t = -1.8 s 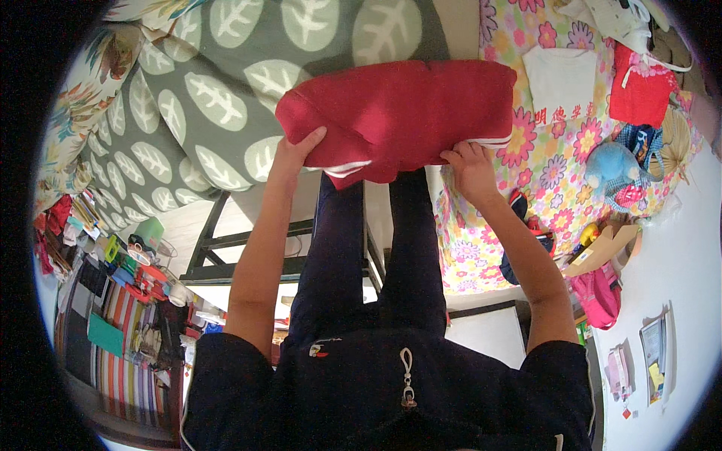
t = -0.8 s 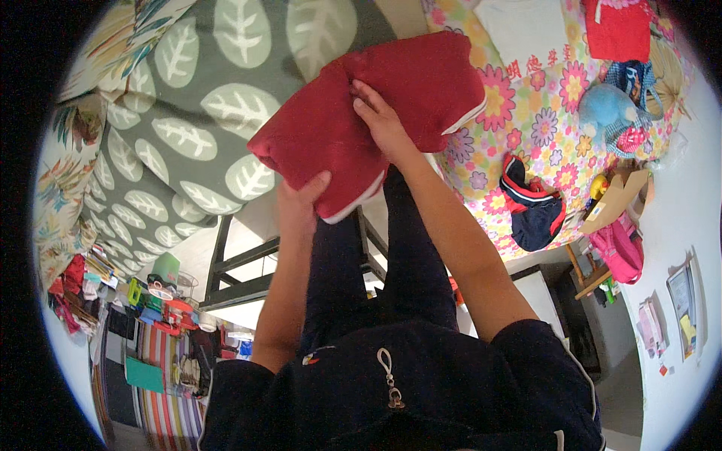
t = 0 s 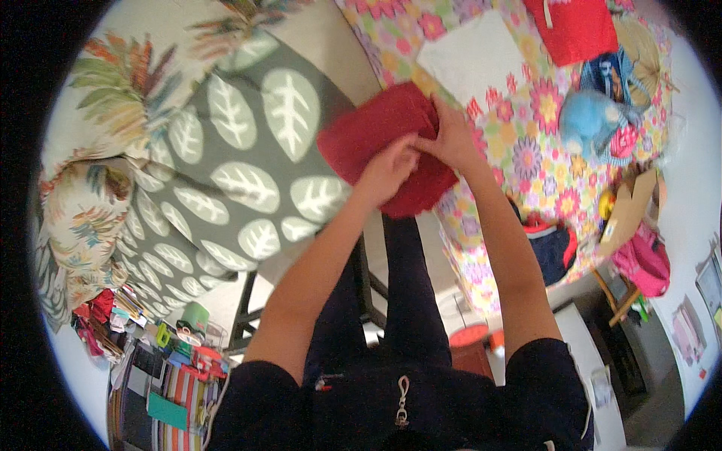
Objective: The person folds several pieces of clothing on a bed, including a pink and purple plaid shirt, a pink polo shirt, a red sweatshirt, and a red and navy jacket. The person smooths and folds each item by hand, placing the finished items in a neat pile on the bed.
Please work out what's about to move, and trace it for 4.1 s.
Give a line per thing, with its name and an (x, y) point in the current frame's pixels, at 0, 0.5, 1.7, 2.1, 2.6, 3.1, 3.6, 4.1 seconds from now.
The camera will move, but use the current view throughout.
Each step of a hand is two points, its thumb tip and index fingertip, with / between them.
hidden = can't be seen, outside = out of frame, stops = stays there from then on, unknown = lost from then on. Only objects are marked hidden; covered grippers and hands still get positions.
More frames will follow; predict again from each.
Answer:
dark red sweatshirt: (384, 141) (375, 169) hidden hidden hidden hidden hidden hidden
red and navy jacket: (548, 246) (548, 246) (548, 246) (548, 246) (548, 254) (554, 289) (584, 312) (616, 368)
left hand: (406, 162)/(409, 146) (314, 228)/(316, 229) (278, 241)/(283, 240) (252, 273)/(254, 271) (438, 257)/(432, 248) (527, 255)/(515, 239) (574, 252)/(567, 234) (660, 251)/(654, 252)
right hand: (411, 140)/(434, 97) (404, 149)/(404, 143) (454, 277)/(452, 281) (446, 278)/(443, 277) (516, 219)/(503, 237) (476, 319)/(476, 301) (501, 351)/(497, 344) (551, 385)/(569, 362)

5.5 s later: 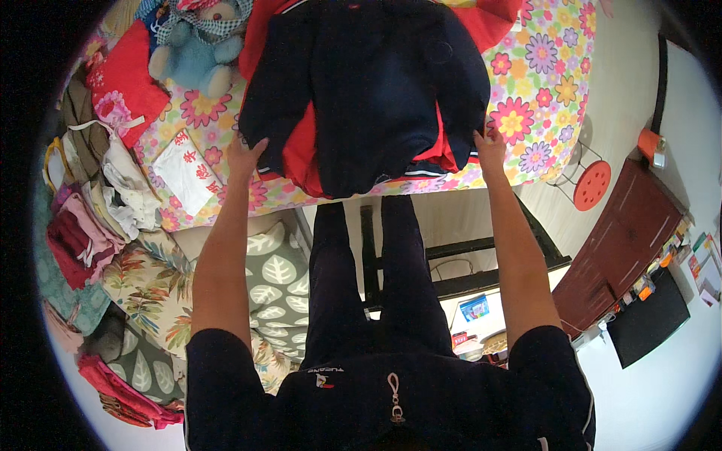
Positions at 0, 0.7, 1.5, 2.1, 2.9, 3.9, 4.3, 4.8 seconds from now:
red and navy jacket: (367, 90) (352, 106) (362, 88) (371, 87) (364, 111) (377, 109) (367, 102) (363, 104)
left hand: (260, 142)/(235, 135) (234, 180)/(224, 161) (279, 45)/(285, 15) (223, 128)/(229, 122) (326, 165)/(325, 156) (326, 195)/(325, 192) (340, 201)/(339, 201) (339, 200)/(344, 199)
right hand: (475, 135)/(493, 131) (517, 163)/(522, 157) (456, 20)/(454, 1) (475, 39)/(485, 19) (432, 137)/(451, 121) (443, 195)/(435, 187) (415, 122)/(420, 116) (370, 24)/(383, 11)

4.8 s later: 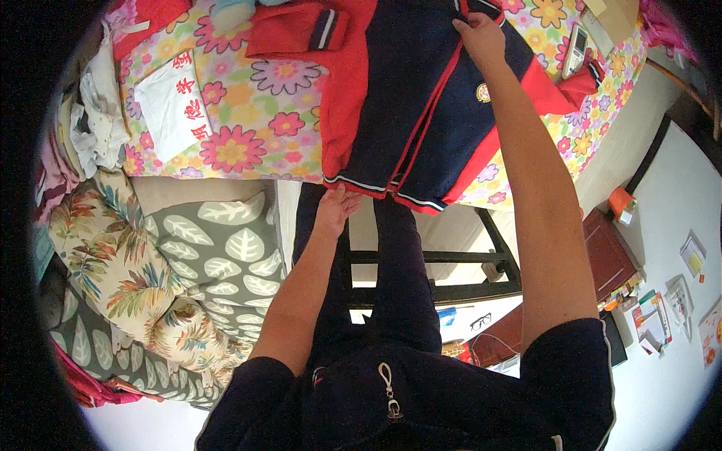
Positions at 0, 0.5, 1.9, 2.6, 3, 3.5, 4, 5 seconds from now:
red and navy jacket: (423, 96) (428, 90) (442, 94) (447, 97) (430, 96) (429, 95) (432, 94) (417, 110)
left hand: (341, 185)/(345, 184) (336, 156)/(318, 136) (443, 88)/(452, 60) (470, 96)/(473, 71) (368, 53)/(399, 58) (430, 1)/outside (389, 62)/(384, 55) (378, 63)/(395, 66)
right hand: (454, 20)/(469, 14) (363, 66)/(371, 38) (565, 113)/(567, 114) (574, 112)/(558, 111) (501, 105)/(507, 91) (446, 76)/(459, 54) (446, 110)/(449, 92) (468, 90)/(466, 71)

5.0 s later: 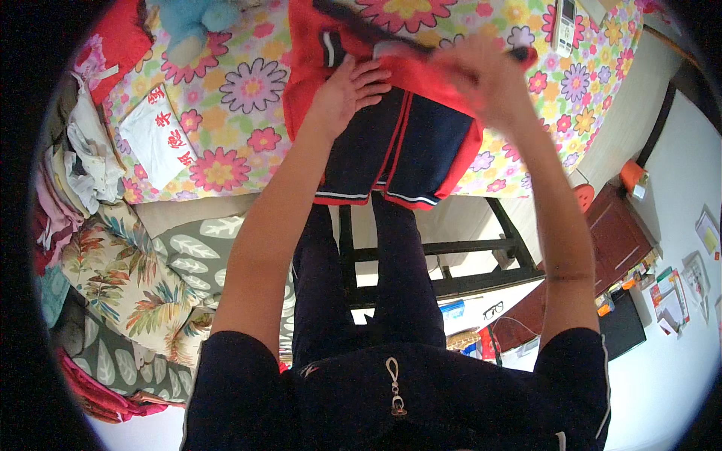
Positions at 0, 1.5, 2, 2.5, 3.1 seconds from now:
red and navy jacket: (395, 107) (373, 173) (282, 197) hidden hidden
left hand: (350, 61)/(371, 60) (373, 242)/(360, 200) (282, 289)/(274, 270) (197, 288)/(200, 281) (252, 305)/(254, 300)
right hand: (444, 79)/(439, 58) (360, 233)/(378, 189) (321, 193)/(321, 166) unknown

